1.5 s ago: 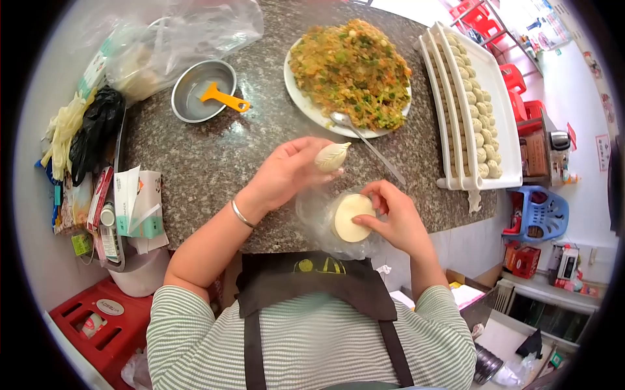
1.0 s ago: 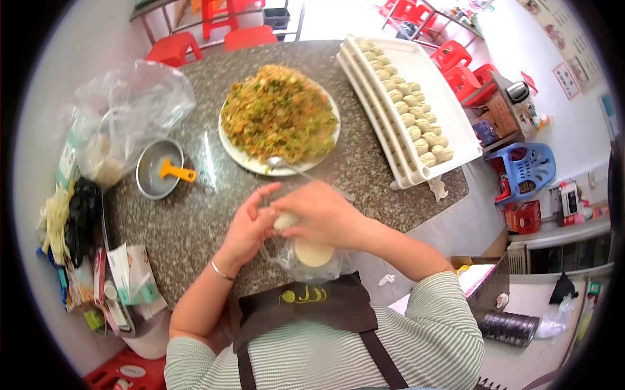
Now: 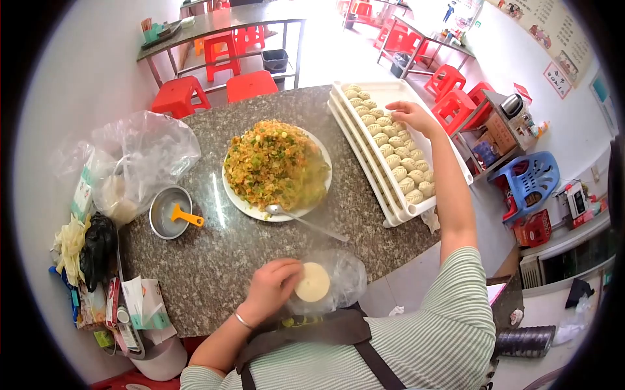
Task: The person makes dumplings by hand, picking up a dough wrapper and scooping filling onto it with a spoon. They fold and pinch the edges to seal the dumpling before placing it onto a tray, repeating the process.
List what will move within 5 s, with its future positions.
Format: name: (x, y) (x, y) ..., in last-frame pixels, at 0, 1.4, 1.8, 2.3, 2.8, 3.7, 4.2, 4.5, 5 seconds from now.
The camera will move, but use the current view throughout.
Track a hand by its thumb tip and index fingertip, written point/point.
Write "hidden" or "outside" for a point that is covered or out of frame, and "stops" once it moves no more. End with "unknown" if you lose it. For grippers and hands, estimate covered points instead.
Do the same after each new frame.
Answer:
round dough wrapper for a dumpling: (312, 282) (309, 282) (287, 262) (285, 226) (273, 229) (264, 235) (258, 234) (285, 247) (283, 246)
long metal spoon: (305, 222) (305, 222) (297, 218) (308, 217) (296, 232) (291, 236) (300, 228) (284, 229) (284, 229)
left hand: (301, 278)/(301, 270) (300, 285)/(297, 276) (274, 265)/(281, 255) (271, 233)/(279, 219) (249, 226)/(264, 216) (242, 230)/(257, 223) (257, 244)/(254, 225) (281, 260)/(272, 236) (277, 260)/(272, 248)
right hand: (395, 114)/(388, 111) (314, 280)/(308, 271) (318, 233)/(311, 219) (332, 239)/(327, 226) (321, 246)/(313, 236) (321, 248)/(313, 239) (323, 249)/(316, 238) (301, 250)/(298, 242) (292, 248)/(293, 241)

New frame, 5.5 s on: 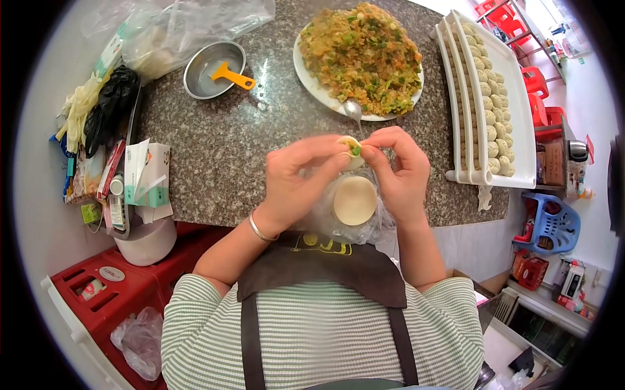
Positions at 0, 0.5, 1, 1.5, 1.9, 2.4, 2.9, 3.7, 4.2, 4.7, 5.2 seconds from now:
round dough wrapper for a dumpling: (350, 152) (355, 156) (360, 156) (357, 156) (348, 156) (359, 161) stops
right hand: (361, 151)/(363, 145) (365, 150)/(367, 145) (372, 150)/(376, 147) (368, 152)/(372, 147) (366, 152)/(371, 150) (366, 153)/(371, 150) (368, 155)/(373, 151) (372, 153)/(372, 151) stops

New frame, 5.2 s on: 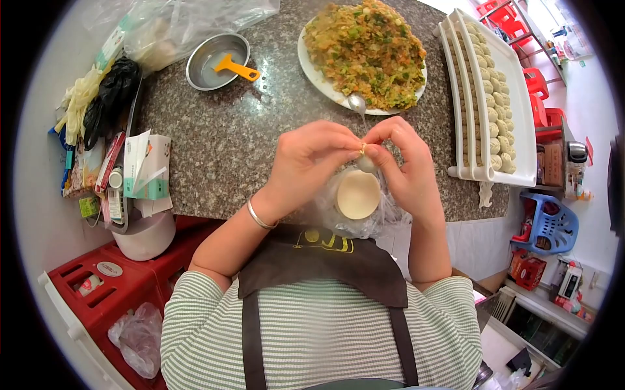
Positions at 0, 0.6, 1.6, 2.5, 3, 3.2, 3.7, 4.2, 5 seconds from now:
round dough wrapper for a dumpling: (365, 157) (362, 149) (369, 151) (501, 70) hidden hidden hidden hidden hidden
left hand: (352, 155)/(356, 146) (354, 140)/(359, 135) (351, 132)/(373, 137) (358, 189)/(363, 174) (358, 186)/(358, 175) (358, 191)/(358, 179) (348, 198)/(346, 178) (348, 196)/(347, 180) (345, 198)/(347, 188)
right hand: (372, 145)/(374, 142) (370, 140)/(374, 136) (387, 138)/(383, 129) (499, 67)/(498, 63) (506, 63)/(500, 57) (454, 131)/(451, 110) (370, 188)/(373, 176) (373, 184)/(376, 179) (364, 187)/(367, 179)

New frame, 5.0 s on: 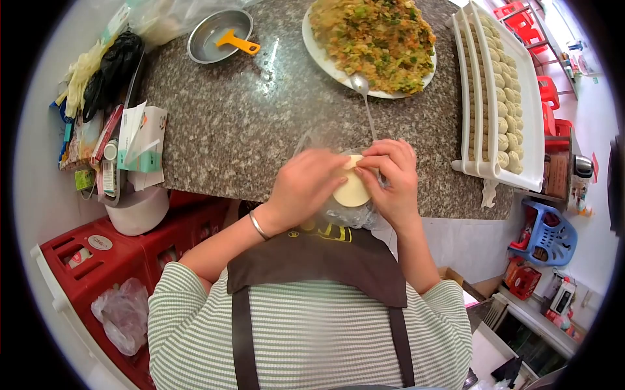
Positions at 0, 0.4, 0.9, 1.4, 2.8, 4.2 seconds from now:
round dough wrapper for a dumpling: (352, 180) (352, 178) (353, 177) (357, 174) (354, 163) (339, 112)
long metal spoon: (369, 114) (369, 114) (369, 114) (369, 114) (369, 114) (399, 105)
left hand: (339, 181)/(342, 170) (330, 178)/(332, 162) (336, 197)/(339, 184) (342, 189)/(339, 173) (347, 182)/(343, 177) (329, 107)/(342, 99)
right hand: (361, 170)/(365, 162) (350, 213)/(354, 197) (355, 207)/(358, 198) (362, 195)/(367, 187) (369, 179)/(369, 160) (403, 139)/(402, 120)

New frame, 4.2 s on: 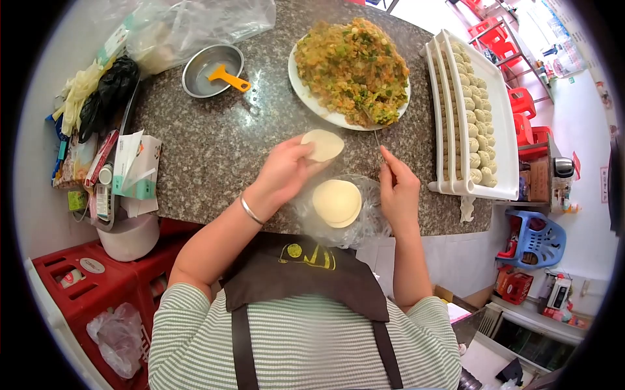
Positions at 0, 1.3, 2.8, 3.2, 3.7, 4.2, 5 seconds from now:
round dough wrapper for a dumpling: (322, 145) (315, 126) (349, 155) (345, 154) (346, 155) (345, 159) (350, 166)
long metal spoon: (376, 136) (345, 129) (353, 136) stops
left hand: (314, 141)/(325, 133) (299, 112)/(318, 108) (341, 168)/(346, 150) (334, 165)/(339, 151) (336, 164)/(336, 147) (339, 166)/(338, 152) (336, 172)/(342, 156)
right hand: (381, 167)/(380, 150) (364, 161)/(359, 143) (359, 157)/(358, 151) (359, 160)/(359, 154) (359, 159)/(362, 156) (360, 160)/(364, 159) (363, 162)/(366, 159)

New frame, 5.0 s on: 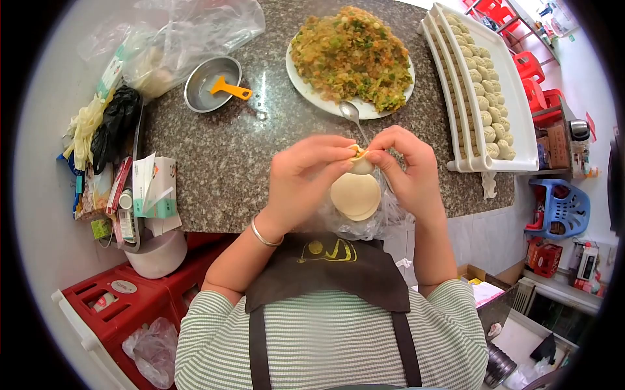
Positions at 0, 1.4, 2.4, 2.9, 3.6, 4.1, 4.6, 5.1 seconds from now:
left hand: (347, 166)/(350, 150) (355, 167)/(350, 150) (351, 166)/(346, 146) (354, 165)/(350, 152) (363, 171)/(347, 160) (362, 171)/(340, 154) (365, 173)/(342, 159) (348, 161)/(350, 151)

